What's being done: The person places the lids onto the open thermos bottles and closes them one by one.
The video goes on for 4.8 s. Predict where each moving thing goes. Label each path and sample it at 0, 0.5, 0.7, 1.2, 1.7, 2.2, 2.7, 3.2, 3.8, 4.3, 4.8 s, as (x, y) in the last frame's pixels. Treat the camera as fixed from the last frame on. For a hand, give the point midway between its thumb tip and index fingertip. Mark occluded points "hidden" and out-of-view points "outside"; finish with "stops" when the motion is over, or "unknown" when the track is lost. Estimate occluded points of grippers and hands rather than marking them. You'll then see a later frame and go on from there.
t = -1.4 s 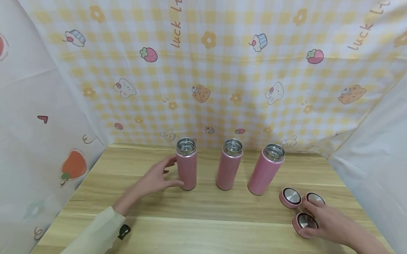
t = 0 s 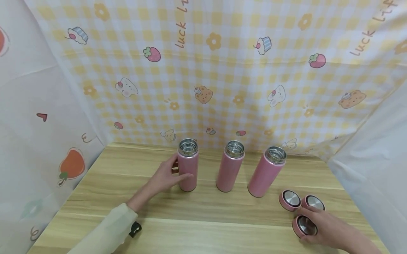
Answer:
pink thermos lid with steel top: (305, 226) (306, 227) (306, 227) (301, 226) (294, 224) (288, 222) (278, 216) (273, 209) (267, 204) (261, 200) (254, 198)
right hand: (295, 231) (294, 229) (295, 230) (286, 224) (285, 228) (282, 227) (273, 220) (265, 212) (262, 208) (256, 204) (249, 201)

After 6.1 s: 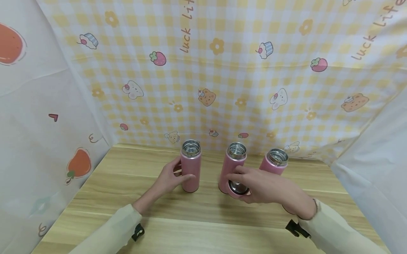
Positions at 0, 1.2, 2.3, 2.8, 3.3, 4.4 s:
pink thermos lid with steel top: (238, 187) (223, 183) (215, 173) (215, 168) (214, 163) (206, 152)
right hand: (231, 191) (217, 188) (209, 176) (207, 170) (205, 169) (199, 157)

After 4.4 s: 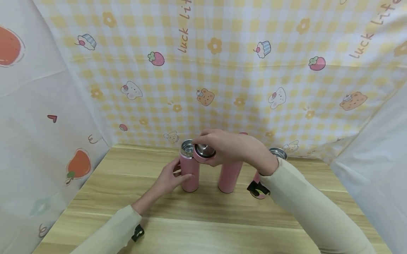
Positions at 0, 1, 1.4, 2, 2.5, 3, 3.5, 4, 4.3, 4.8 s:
pink thermos lid with steel top: (204, 152) (192, 144) (191, 144) stops
right hand: (198, 157) (186, 149) (185, 148) (184, 150) (182, 150) (182, 152) (183, 152) (184, 152) (184, 153) (180, 149)

